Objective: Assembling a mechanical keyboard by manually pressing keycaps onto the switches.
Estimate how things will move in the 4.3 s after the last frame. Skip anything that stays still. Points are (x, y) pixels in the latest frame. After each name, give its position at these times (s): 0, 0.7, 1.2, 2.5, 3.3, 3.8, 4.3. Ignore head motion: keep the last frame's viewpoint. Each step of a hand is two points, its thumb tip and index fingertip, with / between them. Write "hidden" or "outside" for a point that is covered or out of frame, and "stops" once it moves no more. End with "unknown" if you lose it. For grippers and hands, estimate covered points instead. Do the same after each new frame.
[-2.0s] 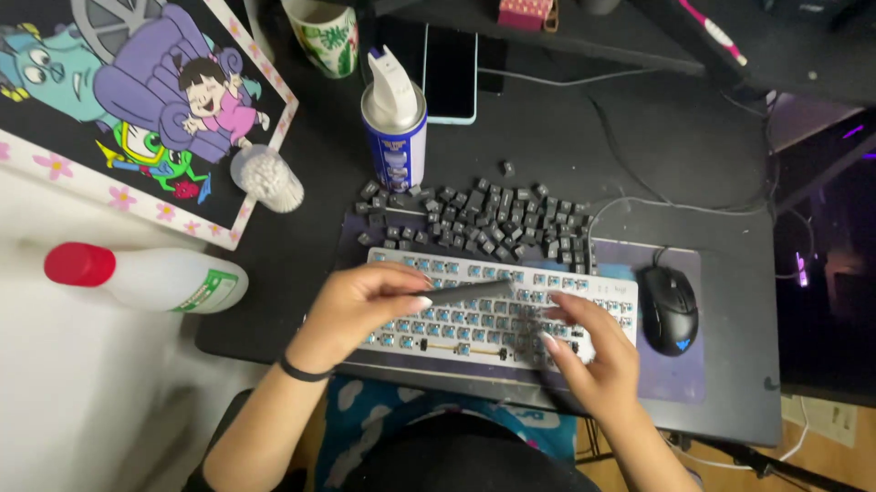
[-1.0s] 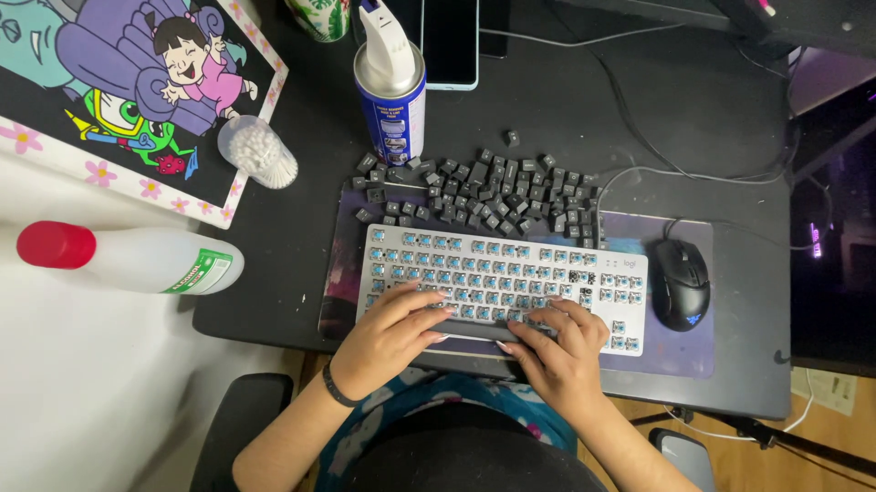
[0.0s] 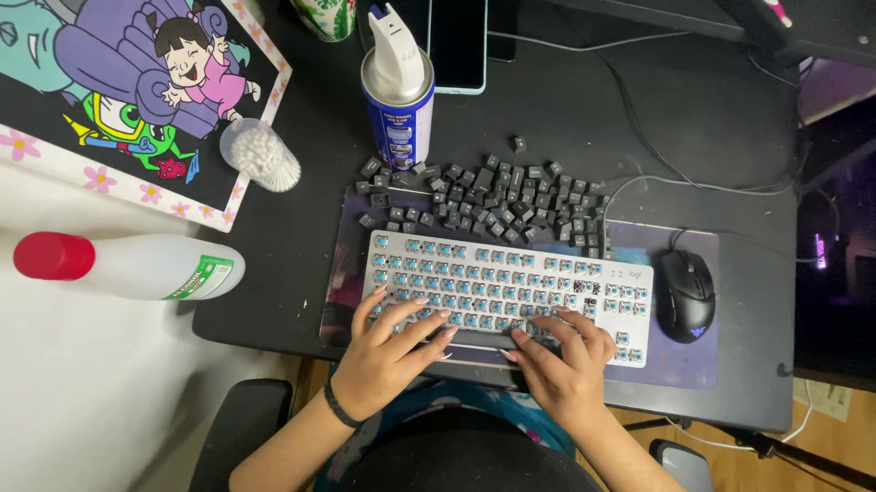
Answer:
left hand: (448, 345)/(451, 334) (446, 340)/(452, 331) (448, 339)/(453, 331) (435, 333)/(444, 323) stops

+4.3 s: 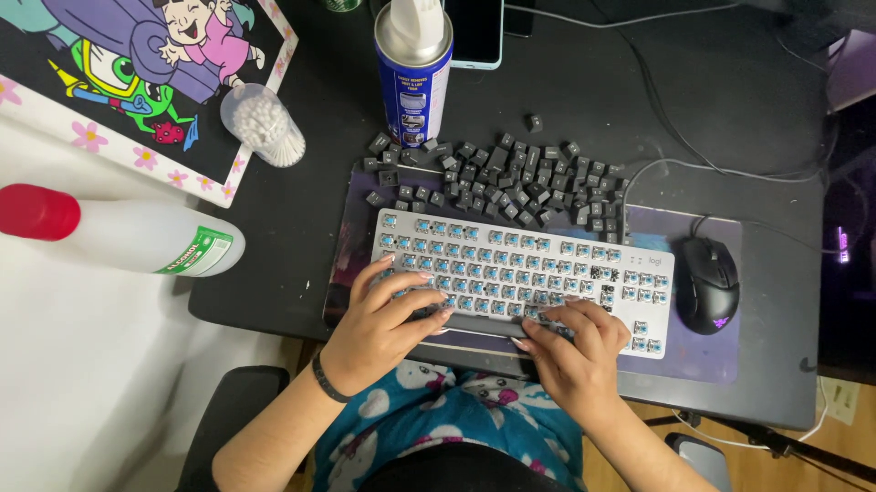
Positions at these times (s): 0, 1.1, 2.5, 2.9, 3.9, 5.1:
long black spacebar keycap: (485, 325) (489, 334) (496, 430) (494, 385) (491, 322) (488, 321)
left hand: (442, 318)/(450, 317) (458, 339)/(457, 321) (490, 432)/(501, 399) (470, 379)/(485, 365) (473, 318)/(475, 320) (468, 320)/(479, 316)
right hand: (521, 338)/(526, 326) (517, 339)/(527, 321) (491, 397)/(476, 377) (492, 412)/(509, 386) (506, 328)/(505, 321) (500, 330)/(508, 320)

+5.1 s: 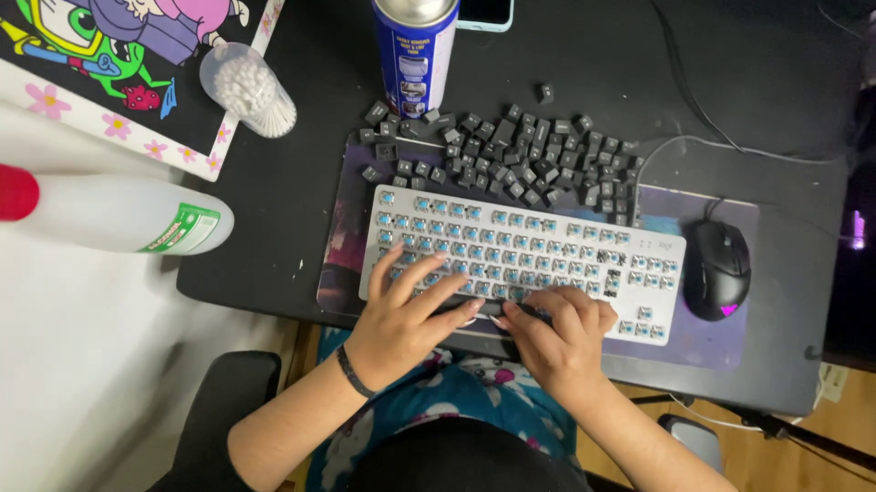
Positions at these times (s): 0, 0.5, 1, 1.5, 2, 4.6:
left hand: (468, 306)/(479, 302) (466, 336)/(461, 298) (466, 338)/(460, 299) (463, 336)/(447, 294) (444, 319)/(430, 282) (467, 312)/(510, 265)
right hand: (501, 316)/(510, 307) (516, 339)/(528, 310) (522, 335)/(534, 312) (527, 338)/(561, 322) (524, 339)/(531, 314) (545, 217)/(559, 201)

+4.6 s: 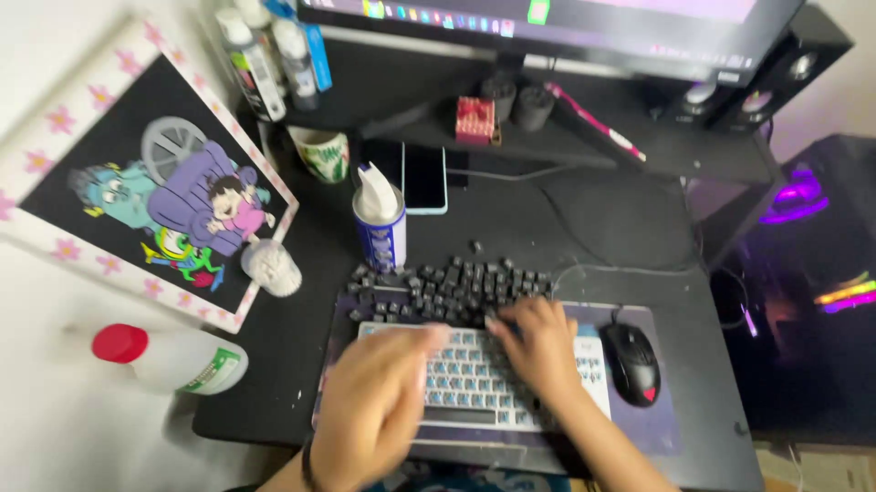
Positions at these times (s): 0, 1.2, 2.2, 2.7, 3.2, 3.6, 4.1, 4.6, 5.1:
wide black keycap: hidden (440, 398) (370, 359) stops
left hand: (410, 371)/(434, 342) (435, 406)/(437, 391) (353, 361)/(357, 351) (367, 358)/(355, 367) (367, 361)/(355, 369) (363, 359)/(353, 371) (360, 360)/(351, 363) (358, 356)/(351, 356) (359, 362)/(360, 352)
right hand: (490, 328)/(499, 316) (442, 415)/(446, 400) (377, 371)/(380, 353) (376, 370)/(380, 356) (377, 370)/(381, 357) (375, 367)/(380, 352) (376, 371)/(382, 359) stops

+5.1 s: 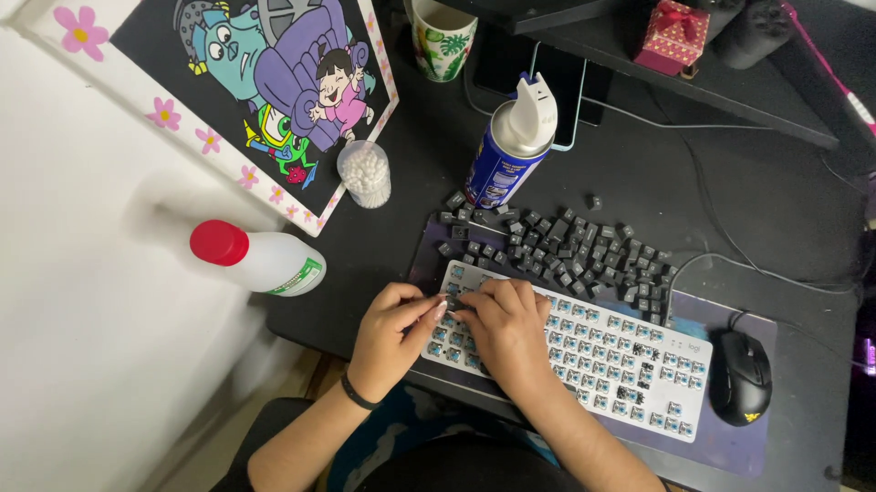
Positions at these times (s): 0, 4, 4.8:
left hand: (441, 305)/(443, 293) (496, 277)/(495, 260) (500, 290)/(503, 277)

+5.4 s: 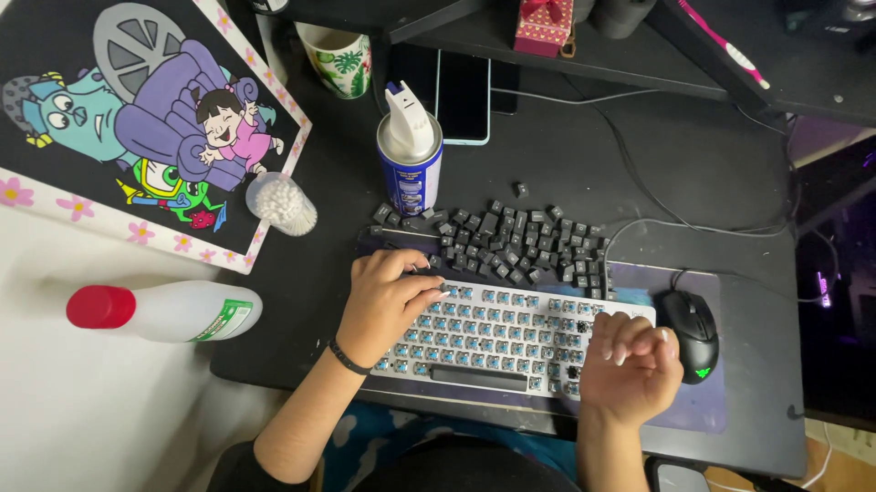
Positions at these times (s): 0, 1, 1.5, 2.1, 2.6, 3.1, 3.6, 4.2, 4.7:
left hand: (439, 294)/(440, 284) (442, 291)/(438, 278) (415, 267)/(413, 276) stops
right hand: (660, 343)/(633, 358) (565, 280)/(560, 253) (554, 265)/(547, 243) (546, 258)/(539, 247) (547, 254)/(546, 239) (544, 255)/(546, 239) (545, 259)/(551, 241) (560, 282)/(545, 242) (550, 268)/(550, 242)

